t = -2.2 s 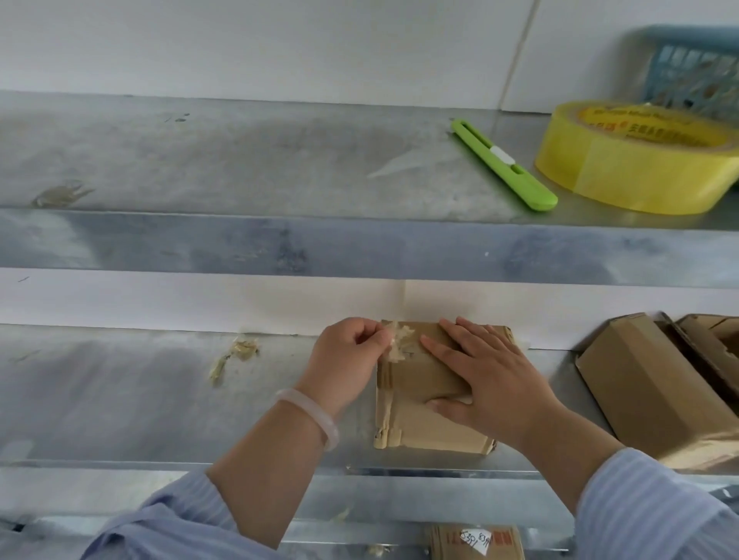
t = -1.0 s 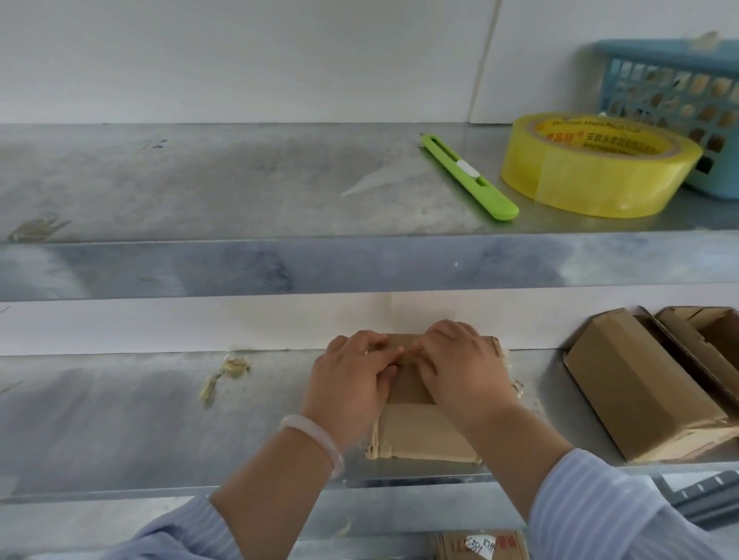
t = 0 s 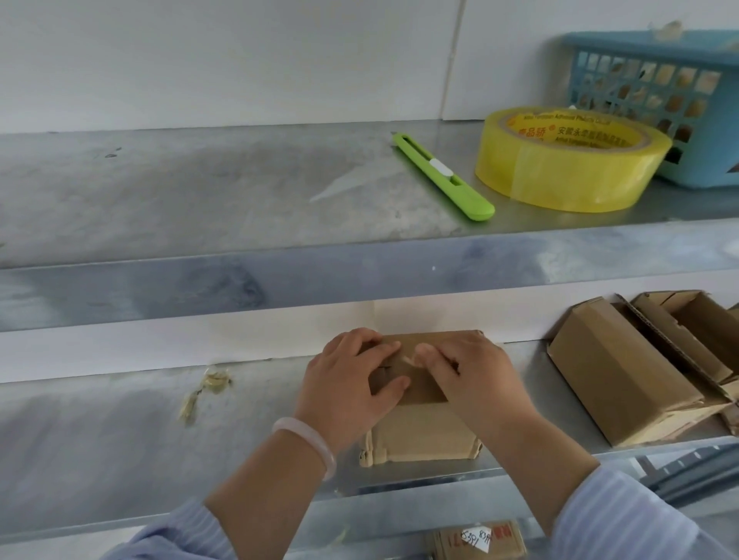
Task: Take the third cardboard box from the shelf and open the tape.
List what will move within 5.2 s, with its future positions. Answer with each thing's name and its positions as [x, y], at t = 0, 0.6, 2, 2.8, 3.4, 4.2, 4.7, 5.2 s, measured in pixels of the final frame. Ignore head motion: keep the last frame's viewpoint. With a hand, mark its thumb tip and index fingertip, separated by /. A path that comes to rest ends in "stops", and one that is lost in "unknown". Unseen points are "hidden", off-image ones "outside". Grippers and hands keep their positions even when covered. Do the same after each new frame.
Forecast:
small brown cardboard box with white label: [420, 400] [427, 398] [437, 396] [436, 397] [442, 394] [442, 392] [440, 392] [436, 389]
crumpled strip of packing tape: [412, 359] [453, 352] [500, 359] [496, 361] [496, 356] [494, 360] [497, 365] [490, 366]
left hand: [406, 375]/[397, 342] [406, 375]/[394, 342] [412, 371]/[413, 341] [409, 371]/[412, 339] [412, 368]/[411, 342] [416, 367]/[413, 342] [415, 367]/[412, 341] [451, 365]/[449, 329]
right hand: [418, 350]/[423, 367] [458, 343]/[471, 351] [509, 345]/[516, 350] [503, 383]/[496, 355] [505, 369]/[506, 364] [496, 365]/[500, 365] [498, 372]/[504, 373] [492, 370]/[484, 352]

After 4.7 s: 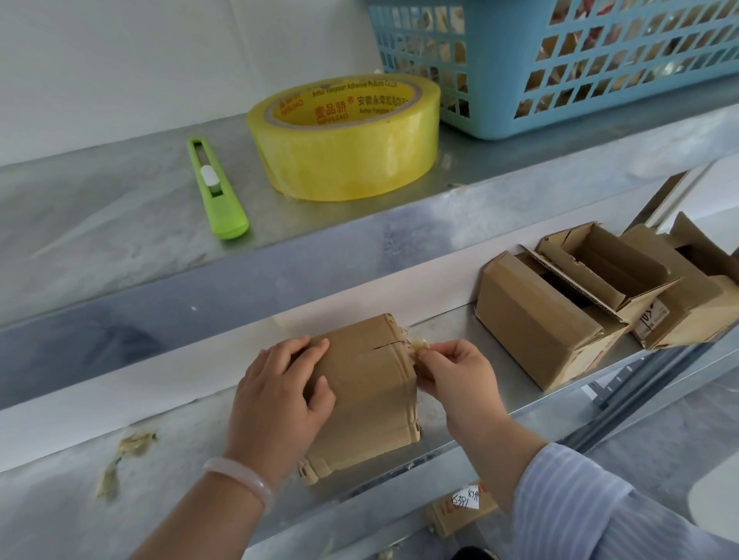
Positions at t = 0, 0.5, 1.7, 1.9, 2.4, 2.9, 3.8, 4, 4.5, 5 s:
small brown cardboard box with white label: [356, 395] [349, 394] [335, 392] [334, 392] [335, 391] [337, 391] [338, 395] [332, 396] [326, 402] [319, 411]
crumpled strip of packing tape: [416, 346] [407, 351] [410, 371] [410, 372] [405, 373] [409, 380] hidden hidden hidden hidden
left hand: [320, 378]/[321, 348] [356, 366]/[355, 325] [373, 367]/[369, 328] [372, 369]/[369, 330] [371, 368]/[370, 329] [373, 366]/[370, 333] [346, 370]/[342, 329] [301, 379]/[294, 342] [232, 385]/[254, 379] [250, 402]/[246, 355]
right hand: [418, 353]/[424, 352] [409, 355]/[398, 338] [412, 372]/[415, 374] [415, 369]/[418, 370] [402, 351]/[395, 353] [401, 365]/[410, 371] [426, 358]/[422, 338] [433, 351]/[428, 330] [396, 347]/[393, 352] [377, 408]/[364, 342]

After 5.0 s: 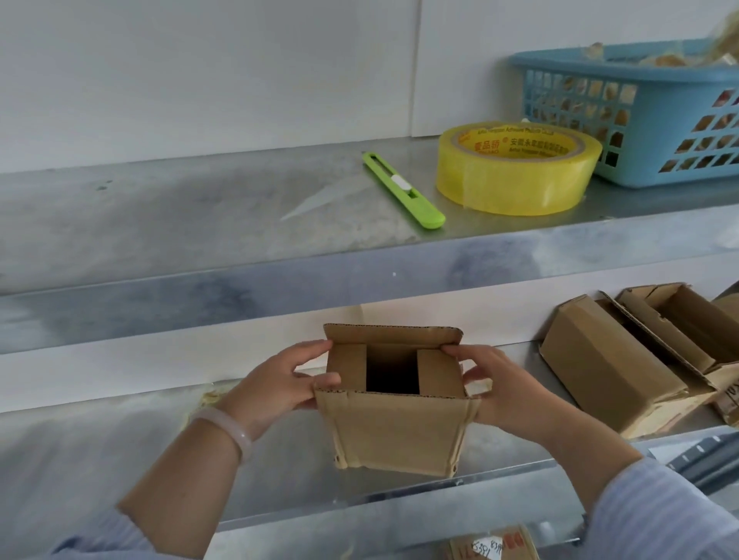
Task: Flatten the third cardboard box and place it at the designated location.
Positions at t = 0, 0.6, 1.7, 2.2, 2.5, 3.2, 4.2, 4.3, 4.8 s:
small brown cardboard box with white label: [396, 402] [390, 406] [393, 418] [377, 434] [375, 434] [375, 435] [373, 434] [373, 435] [374, 426]
left hand: [344, 378]/[337, 339] [349, 448]/[335, 352] [307, 457]/[340, 402] [373, 465]/[356, 415] [378, 469]/[353, 396] [377, 458]/[348, 380] [365, 478]/[348, 421] [364, 477]/[350, 420] [374, 446]/[356, 387]
right hand: [447, 412]/[444, 349] [434, 406]/[436, 343] [473, 425]/[456, 370] [451, 445]/[453, 449] [390, 439]/[396, 383] [382, 431]/[393, 370] [387, 465]/[398, 402] [387, 464]/[397, 402] [384, 426]/[394, 374]

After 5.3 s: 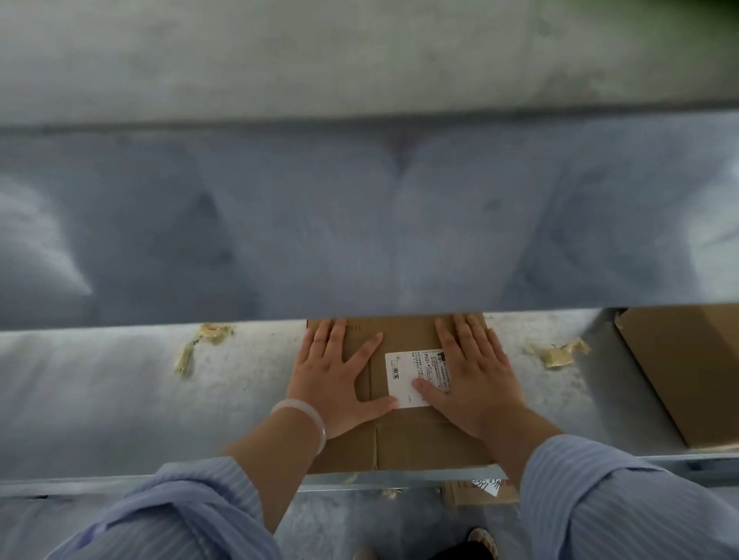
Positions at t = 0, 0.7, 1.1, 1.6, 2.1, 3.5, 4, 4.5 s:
small brown cardboard box with white label: [400, 390] [398, 390] [401, 388] [409, 394] [387, 445] outside outside outside
left hand: [396, 396]/[378, 326] [403, 413]/[382, 346] [397, 411]/[372, 347] [351, 436]/[323, 392] [314, 491]/[293, 443] outside outside outside
right hand: [416, 376]/[442, 316] [406, 394]/[419, 336] [425, 400]/[441, 333] [456, 433]/[477, 366] [445, 468]/[464, 399] outside outside outside

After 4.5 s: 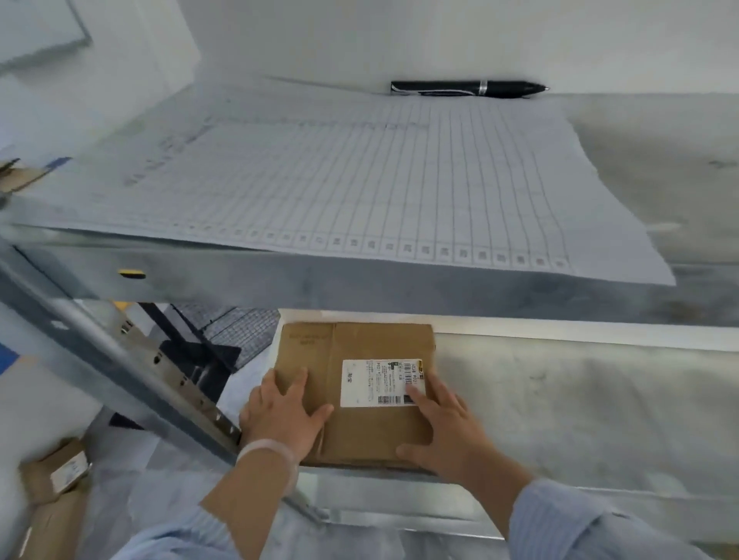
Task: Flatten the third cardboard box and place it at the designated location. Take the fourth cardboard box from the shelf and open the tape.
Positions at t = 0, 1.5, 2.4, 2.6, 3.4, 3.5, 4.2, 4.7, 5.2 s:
left hand: [329, 399]/[300, 363] outside outside outside outside outside outside outside outside
right hand: [394, 443]/[410, 376] outside outside outside outside outside outside outside outside

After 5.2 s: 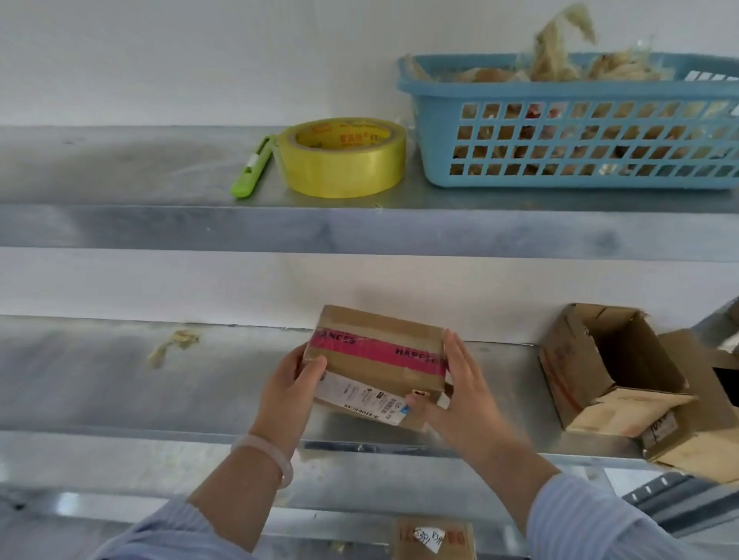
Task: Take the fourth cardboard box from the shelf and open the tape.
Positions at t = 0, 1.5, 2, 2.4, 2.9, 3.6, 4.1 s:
cardboard box with pink tape: [378, 365] [347, 363] [349, 366] [349, 366] [350, 367] [349, 365] [341, 378]
left hand: [319, 353]/[335, 350] [284, 374]/[282, 371] [278, 376]/[277, 386] [277, 349]/[270, 353] [278, 354]/[281, 356] [272, 357]/[281, 350] [259, 342]/[271, 342]
right hand: [403, 400]/[443, 325] [303, 367]/[320, 335] [305, 369]/[322, 338] [304, 370]/[321, 339] [305, 371]/[320, 339] [303, 368]/[318, 336] [293, 388]/[309, 353]

